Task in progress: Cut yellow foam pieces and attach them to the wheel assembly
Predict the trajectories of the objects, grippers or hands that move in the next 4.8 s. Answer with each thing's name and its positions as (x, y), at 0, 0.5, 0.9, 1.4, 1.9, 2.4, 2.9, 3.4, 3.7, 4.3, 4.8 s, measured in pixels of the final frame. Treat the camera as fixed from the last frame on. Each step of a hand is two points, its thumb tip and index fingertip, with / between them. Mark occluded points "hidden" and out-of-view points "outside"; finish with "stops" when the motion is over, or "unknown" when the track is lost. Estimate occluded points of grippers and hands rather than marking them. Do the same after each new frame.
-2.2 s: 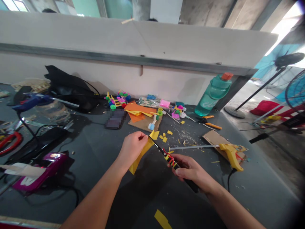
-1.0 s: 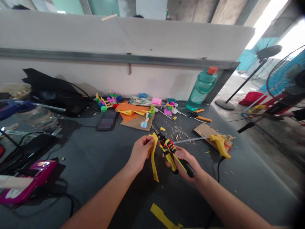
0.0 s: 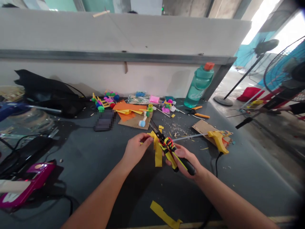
yellow and black scissors: (169, 147) (166, 154) (160, 160) (160, 160) (159, 159) (159, 158) (159, 158) (158, 160) stops
narrow yellow foam strip: (157, 148) (140, 130) (141, 129) (145, 132) (146, 132) (146, 133) (145, 132) (144, 133) (143, 134) stops
left hand: (151, 138)/(151, 138) (136, 130)/(136, 136) (137, 130)/(136, 137) (141, 133)/(140, 140) (143, 134)/(142, 141) (143, 134)/(142, 141) (143, 134)/(143, 140) (138, 131)/(139, 139) (139, 131)/(138, 140) (140, 132)/(138, 141) (142, 133)/(140, 141)
right hand: (175, 152)/(165, 147) (172, 161)/(158, 150) (161, 169)/(152, 155) (160, 170)/(151, 154) (160, 169)/(151, 153) (160, 168)/(152, 153) (160, 167)/(152, 152) (158, 169)/(152, 153) stops

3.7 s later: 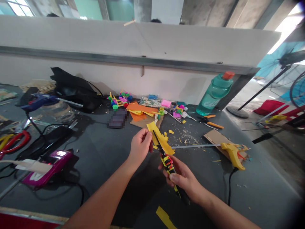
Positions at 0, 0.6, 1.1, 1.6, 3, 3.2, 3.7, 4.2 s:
yellow and black scissors: (169, 165) (169, 165) (169, 164) (168, 166) (169, 164) (169, 163) (181, 154) (185, 150)
narrow yellow foam strip: (156, 136) (156, 137) (157, 138) (155, 140) (157, 144) (157, 144) (155, 141) (149, 138)
left hand: (153, 133)/(151, 141) (153, 133)/(151, 142) (155, 135)/(152, 143) (151, 132)/(150, 140) (155, 135)/(152, 143) (155, 135)/(152, 143) (155, 132)/(154, 137) (148, 129)/(149, 135)
right hand: (170, 174)/(162, 157) (169, 175)/(162, 156) (169, 174)/(163, 157) (168, 176)/(161, 159) (169, 174)/(163, 157) (169, 173)/(163, 156) (184, 160)/(175, 147) (188, 155)/(179, 144)

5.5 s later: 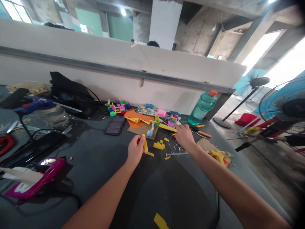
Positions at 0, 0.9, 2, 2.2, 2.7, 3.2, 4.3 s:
yellow and black scissors: (176, 135) (183, 137) stops
narrow yellow foam strip: (145, 144) (165, 152) (165, 147) (164, 145) (167, 149) (165, 145) hidden
wide yellow foam offcut: (168, 128) (175, 128) stops
left hand: (146, 136)/(145, 142) (166, 153)/(162, 157) (167, 153)/(163, 158) (165, 150)/(161, 156) (164, 155)/(161, 159) (163, 152)/(160, 157) (154, 147)/(153, 153)
right hand: (176, 132)/(174, 126) (170, 143)/(169, 146) (168, 145)/(166, 150) (167, 146)/(164, 150) (172, 142)/(171, 145) (173, 142)/(168, 145) (154, 123)/(153, 123)

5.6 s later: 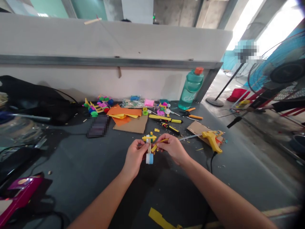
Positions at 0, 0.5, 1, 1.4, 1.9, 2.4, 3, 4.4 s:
narrow yellow foam strip: (159, 144) (158, 143) (158, 143) (154, 145) (154, 144) (154, 145) (153, 145) (154, 149)
left hand: (150, 142)/(145, 144) (150, 145)/(150, 143) (150, 146)/(150, 143) (152, 146)/(151, 143) (155, 147)/(151, 145) (155, 147)/(151, 145) (155, 147)/(151, 145) (155, 148)/(154, 146)

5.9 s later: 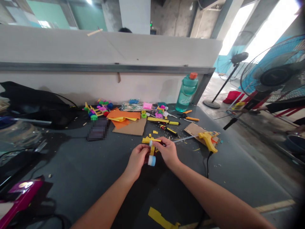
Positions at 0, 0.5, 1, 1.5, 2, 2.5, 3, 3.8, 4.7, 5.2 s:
bottle-cap wheel assembly: (152, 155) (151, 157) (151, 157) (150, 157) (150, 156) (147, 150) (148, 151) (147, 154) stops
left hand: (151, 148)/(150, 148) (155, 150)/(155, 153) (155, 149)/(155, 153) (155, 150)/(154, 154) (154, 149)/(155, 151) (149, 146)/(150, 144) (150, 147)/(151, 146) (150, 148)/(150, 150) (150, 149)/(148, 152) (151, 149)/(148, 152)
right hand: (154, 142)/(154, 142) (152, 145)/(152, 145) (151, 146)/(151, 146) (151, 146)/(151, 146) (151, 147)/(151, 145) (146, 151)/(146, 150) (148, 151)/(147, 154) (150, 147)/(153, 148) (154, 145)/(151, 147) (155, 144)/(154, 146)

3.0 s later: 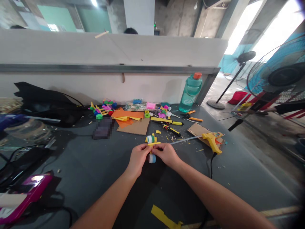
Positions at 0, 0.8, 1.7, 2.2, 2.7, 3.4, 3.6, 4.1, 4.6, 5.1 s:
narrow yellow foam strip: hidden (151, 151) (153, 146) (153, 145) (154, 148) (153, 150) (153, 150) (154, 149) (136, 136) (132, 136)
bottle-cap wheel assembly: (152, 150) (150, 152) (151, 153) (151, 153) (152, 153) (151, 153) (151, 154) (152, 152) (135, 138) (132, 138)
left hand: (154, 146)/(155, 145) (154, 147)/(154, 149) (154, 148)/(151, 151) (154, 148)/(151, 151) (156, 149)/(153, 152) (156, 148)/(154, 152) (154, 147)/(156, 150) (155, 148)/(156, 148) (137, 137)/(138, 135) (134, 135)/(134, 135)
right hand: (151, 150)/(150, 153) (154, 147)/(157, 148) (157, 144)/(155, 146) (158, 143)/(157, 145) (159, 142)/(158, 137) (158, 144)/(156, 145) (159, 143)/(158, 143) (159, 143)/(158, 142) (159, 143)/(157, 140) (155, 146)/(152, 144)

